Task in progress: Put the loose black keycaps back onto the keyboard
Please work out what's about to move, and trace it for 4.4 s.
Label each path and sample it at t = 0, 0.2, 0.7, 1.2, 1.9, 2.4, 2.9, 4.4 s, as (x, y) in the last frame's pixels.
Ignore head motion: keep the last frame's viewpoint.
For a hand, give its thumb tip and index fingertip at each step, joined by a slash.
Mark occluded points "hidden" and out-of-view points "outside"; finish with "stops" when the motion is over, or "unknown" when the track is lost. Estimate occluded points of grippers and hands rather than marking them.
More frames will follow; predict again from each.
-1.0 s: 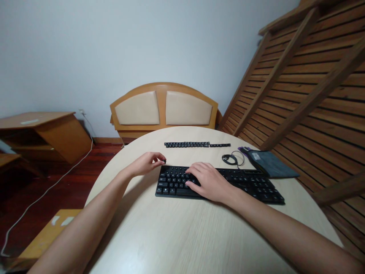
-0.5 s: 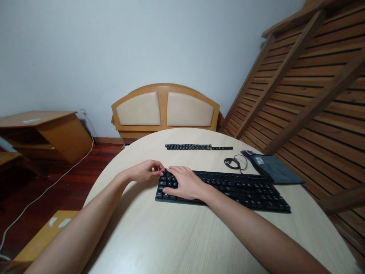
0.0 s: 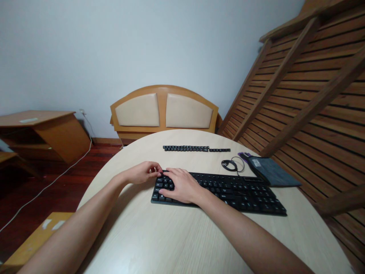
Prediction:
black keycap: (166, 150) (166, 150) (166, 150) (166, 150) (166, 150) (166, 150) (166, 149) (163, 174)
right hand: (160, 192)/(162, 174) (160, 192)/(162, 174) (160, 192)/(160, 175) (161, 192)/(159, 177) (160, 192)/(159, 178) (169, 162)/(169, 162) (166, 150)/(166, 147) (164, 175)/(162, 175)

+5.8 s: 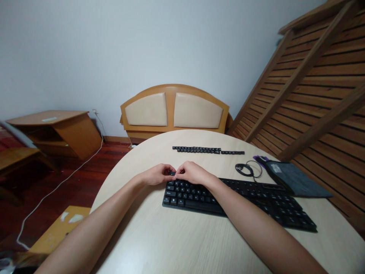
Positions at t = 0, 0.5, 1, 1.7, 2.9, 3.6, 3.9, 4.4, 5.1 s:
black keycap: (179, 151) (179, 151) (179, 150) (180, 172) (177, 178) (177, 178) (177, 181) hidden hidden
right hand: (175, 177)/(175, 179) (178, 172)/(179, 172) (180, 151)/(179, 148) (181, 172)/(180, 173) (180, 177)/(181, 178) (180, 179)/(180, 180) (181, 177)/(180, 180) (187, 156)/(185, 151) (182, 154)/(182, 152)

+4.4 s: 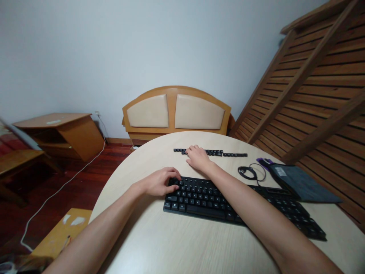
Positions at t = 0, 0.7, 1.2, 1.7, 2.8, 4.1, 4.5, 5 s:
black keycap: (183, 153) (182, 155) (185, 181) (184, 183) (183, 185) hidden hidden hidden
black keycap: (186, 153) (186, 153) (186, 153) (186, 153) (186, 153) (186, 155) (189, 161) (189, 167)
left hand: (178, 188)/(183, 183) (180, 189)/(183, 184) (181, 187)/(183, 184) (181, 186)/(182, 184) (185, 188)/(185, 184) (185, 187)/(185, 182) (184, 188)/(184, 182) (185, 183)/(186, 178)
right hand: (188, 159)/(187, 153) (183, 156)/(183, 155) (188, 184)/(185, 184) (187, 184)/(186, 183) (186, 182)/(186, 184) (188, 157)/(187, 156) (191, 163)/(190, 163) (190, 168)/(188, 167)

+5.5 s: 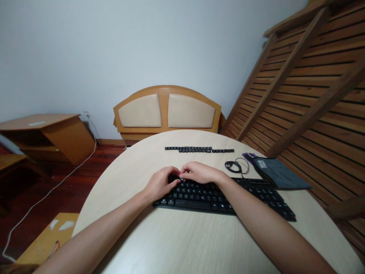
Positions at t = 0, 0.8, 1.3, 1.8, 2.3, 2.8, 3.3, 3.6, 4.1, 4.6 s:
black keycap: (180, 151) (180, 151) (180, 151) (180, 151) (180, 151) (180, 151) (180, 151) (177, 154) (181, 174) (182, 179)
left hand: (178, 181)/(180, 174) (179, 178)/(182, 174) (179, 180)/(183, 179) (180, 181)/(183, 183) (180, 184)/(180, 187) (178, 162)/(180, 162) (180, 155)/(181, 156) (176, 156)/(178, 155) (181, 175)/(183, 173) (182, 181)/(186, 179)
right hand: (180, 177)/(181, 181) (183, 177)/(181, 177) (183, 179)/(182, 180) (181, 179)/(182, 180) (182, 181)/(182, 181) (207, 219)/(196, 182) (203, 220)/(195, 182) (203, 219)/(194, 182) (200, 217)/(192, 182) (200, 217)/(193, 182)

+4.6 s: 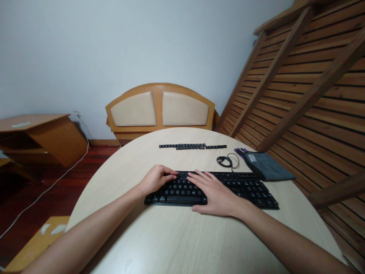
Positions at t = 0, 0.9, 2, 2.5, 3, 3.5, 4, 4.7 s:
black keycap: (177, 148) (177, 148) (177, 148) (176, 152) (178, 174) (179, 176) stops
left hand: (176, 177)/(180, 175) (176, 180)/(176, 182) (180, 190)/(180, 182) stops
right hand: (194, 211)/(186, 178) (193, 213)/(185, 179) (178, 154)/(176, 146) (177, 153)/(176, 154) (179, 174)/(176, 173) (181, 177)/(177, 176) stops

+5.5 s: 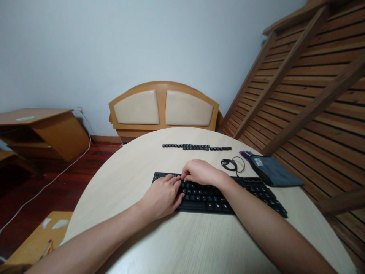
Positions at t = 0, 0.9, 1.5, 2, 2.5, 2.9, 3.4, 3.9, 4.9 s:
black keycap: (184, 148) (183, 151) (189, 173) (188, 178) stops
right hand: (186, 178)/(181, 180) (184, 152)/(182, 153) (190, 175)/(185, 173) (190, 183)/(187, 180) (189, 184)/(185, 179) (190, 182)/(185, 180) (191, 181)/(185, 180) (191, 183)/(187, 180) (189, 157)/(187, 154)

